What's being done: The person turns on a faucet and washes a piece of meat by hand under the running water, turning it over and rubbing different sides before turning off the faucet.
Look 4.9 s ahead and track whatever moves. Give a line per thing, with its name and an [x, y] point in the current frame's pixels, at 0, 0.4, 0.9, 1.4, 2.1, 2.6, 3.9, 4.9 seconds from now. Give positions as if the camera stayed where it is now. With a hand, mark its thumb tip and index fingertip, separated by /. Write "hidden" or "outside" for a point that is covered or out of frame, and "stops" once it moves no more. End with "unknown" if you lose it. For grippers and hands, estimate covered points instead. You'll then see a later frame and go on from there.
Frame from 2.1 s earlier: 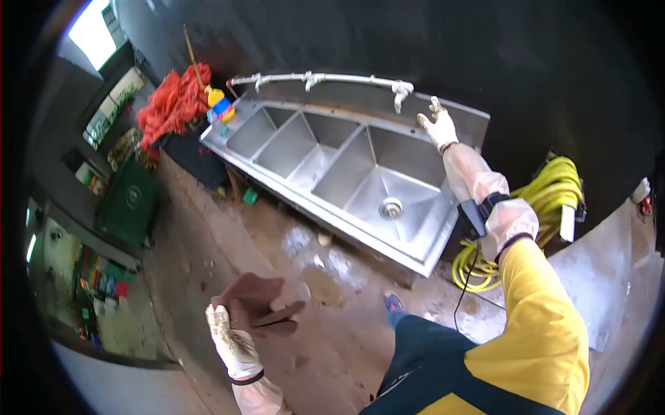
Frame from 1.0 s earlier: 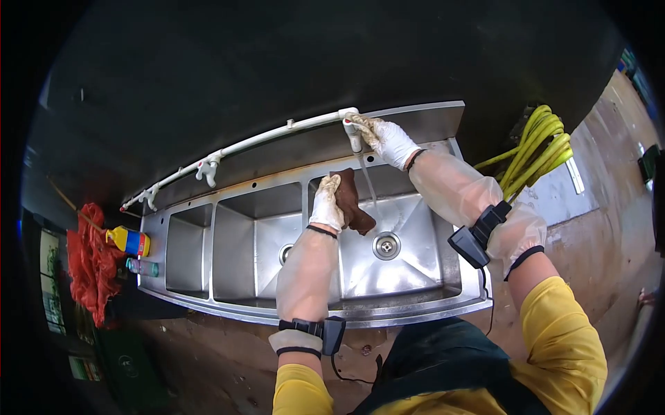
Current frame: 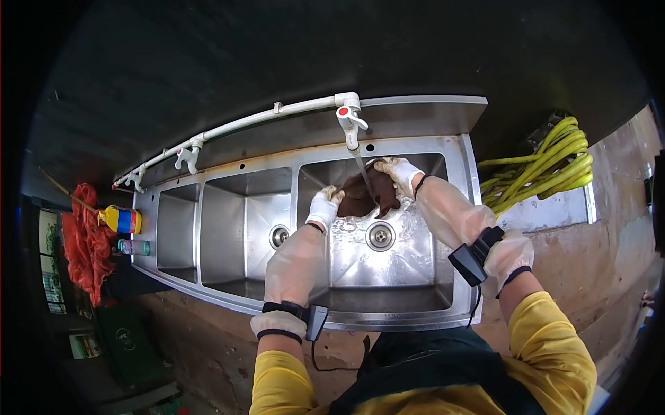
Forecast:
dark brown cloth-like piece: [368, 191] [364, 198] [372, 217] [390, 210] [402, 215] [355, 199] [372, 187] [359, 203]
left hand: [341, 191]/[338, 184] [351, 176]/[353, 172] [354, 177]/[368, 176] [346, 188]/[364, 192] [399, 218]/[400, 207] [360, 181]/[362, 177] [363, 170]/[371, 170] [341, 192]/[357, 194]
right hand: [375, 166]/[371, 163] [357, 176]/[353, 174] [368, 182]/[366, 177] [355, 206]/[356, 195] [355, 193]/[357, 195] [357, 178]/[355, 176] [379, 175]/[374, 169] [387, 175]/[385, 174]

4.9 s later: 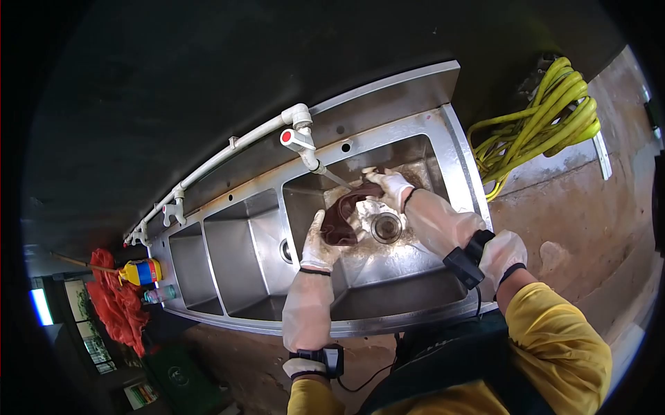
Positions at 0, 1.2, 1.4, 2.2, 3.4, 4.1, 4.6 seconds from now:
dark brown cloth-like piece: [345, 213] [355, 207] [358, 212] [361, 199] [355, 188] [341, 190] [344, 178]
left hand: [322, 210]/[341, 205] [350, 205]/[357, 205] [344, 213]/[349, 211] [348, 198]/[345, 190] [340, 189]/[333, 181] [314, 180]/[314, 169] [328, 185]/[332, 173]
right hand: [368, 174]/[367, 173] [355, 194]/[363, 198] [362, 179]/[365, 182] [363, 186]/[367, 178] [350, 162]/[347, 166] [344, 165]/[336, 161] [340, 192]/[334, 181]

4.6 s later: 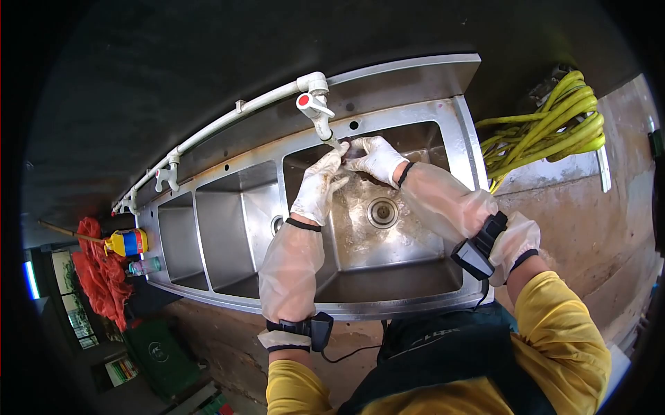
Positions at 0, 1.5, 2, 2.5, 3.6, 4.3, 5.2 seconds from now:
dark brown cloth-like piece: [353, 154] [360, 159] [351, 181] [354, 196] [357, 181] [358, 187] [344, 179]
left hand: [337, 158]/[341, 147] [352, 192]/[349, 186] [349, 181]/[354, 168] [351, 175]/[366, 170] [344, 179]/[352, 167] [351, 177]/[353, 162] [329, 169]/[343, 162]
right hand: [347, 168]/[341, 156] [365, 129]/[360, 134] [356, 160]/[362, 152] [346, 173]/[351, 163] [349, 164]/[363, 146] [357, 155]/[363, 140] [338, 197]/[346, 167]

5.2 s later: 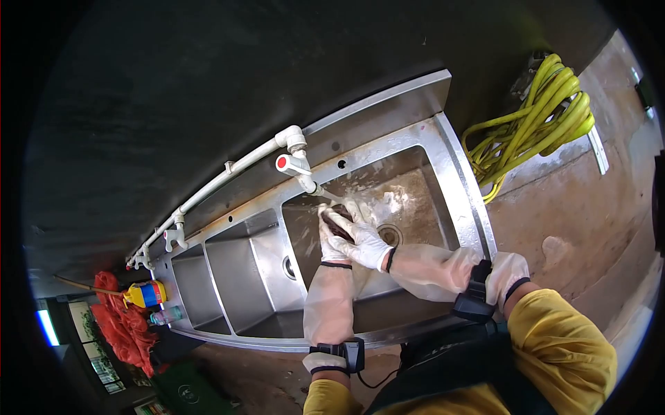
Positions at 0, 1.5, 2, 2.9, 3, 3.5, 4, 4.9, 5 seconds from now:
dark brown cloth-like piece: [339, 221] [363, 218] [353, 210] [352, 207] [354, 210] [358, 208] [369, 208] [352, 207] [344, 211]
left hand: [323, 214]/[335, 204] [355, 216]/[366, 225] [339, 227]/[335, 218] [340, 202]/[339, 193] [342, 201]/[341, 195] [341, 197]/[341, 194] [346, 194]/[350, 192] [340, 210]/[338, 206] [328, 202]/[326, 203]
right hand: [335, 239]/[339, 208] [359, 211]/[356, 214] [360, 179]/[360, 185] [343, 201]/[339, 195] [348, 211]/[349, 202] [357, 203]/[361, 203] [361, 205]/[364, 203] [345, 194]/[341, 197] [345, 195]/[342, 198]

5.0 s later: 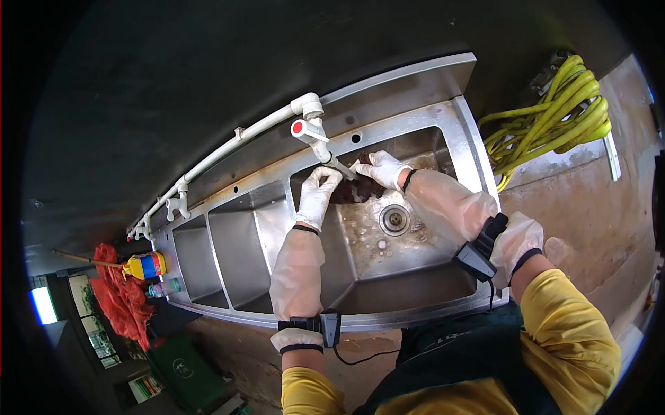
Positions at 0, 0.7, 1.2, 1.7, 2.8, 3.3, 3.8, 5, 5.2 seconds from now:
dark brown cloth-like piece: [355, 187] [357, 191] [361, 196] [348, 199] [357, 192] [365, 200] [373, 208] [388, 187] [367, 208]
left hand: [340, 176]/[338, 177] [341, 177]/[340, 170] [343, 180]/[340, 171] [334, 184]/[342, 180] [323, 188]/[339, 178] [386, 194]/[384, 192] [359, 206]/[377, 194] [369, 208]/[370, 194] [364, 204]/[372, 196]
right hand: [357, 169]/[354, 173] [359, 177]/[356, 168] [359, 172]/[352, 164] [351, 185]/[351, 179] [353, 182]/[348, 178] [348, 217]/[353, 216] [371, 189]/[379, 190] [346, 211]/[342, 207] [363, 190]/[365, 185]

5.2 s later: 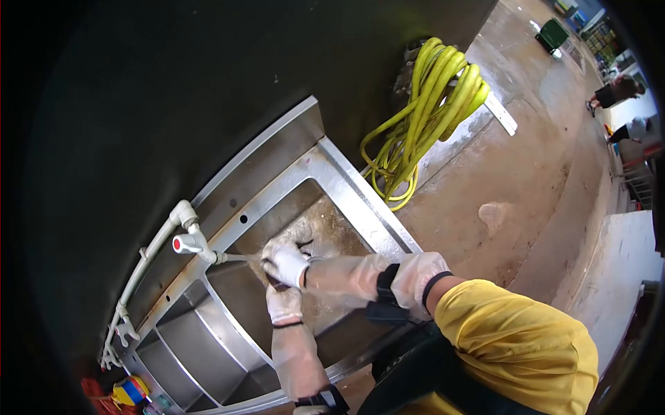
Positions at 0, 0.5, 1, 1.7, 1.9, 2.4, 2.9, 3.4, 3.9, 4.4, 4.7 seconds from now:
dark brown cloth-like piece: [279, 278] [279, 249] [281, 264] [281, 277] [296, 262] [287, 277] [274, 281] [259, 284] [269, 279] [278, 275] [279, 269]
left hand: [276, 274]/[280, 264] [261, 279]/[263, 261] [285, 280]/[290, 258] [289, 276]/[291, 259] [284, 278]/[277, 267] [281, 282]/[278, 268] [265, 296]/[274, 289] [271, 278]/[271, 266] [263, 274]/[266, 264] [257, 277]/[263, 265] [260, 278]/[279, 267]
right hand: [267, 264]/[267, 259] [270, 276]/[267, 259] [274, 263]/[279, 238] [272, 265]/[275, 245] [272, 273]/[276, 252] [269, 276]/[273, 255] [261, 262]/[264, 256] [264, 270]/[260, 262] [253, 276]/[245, 261] [277, 246]/[277, 242] [273, 256]/[267, 254]

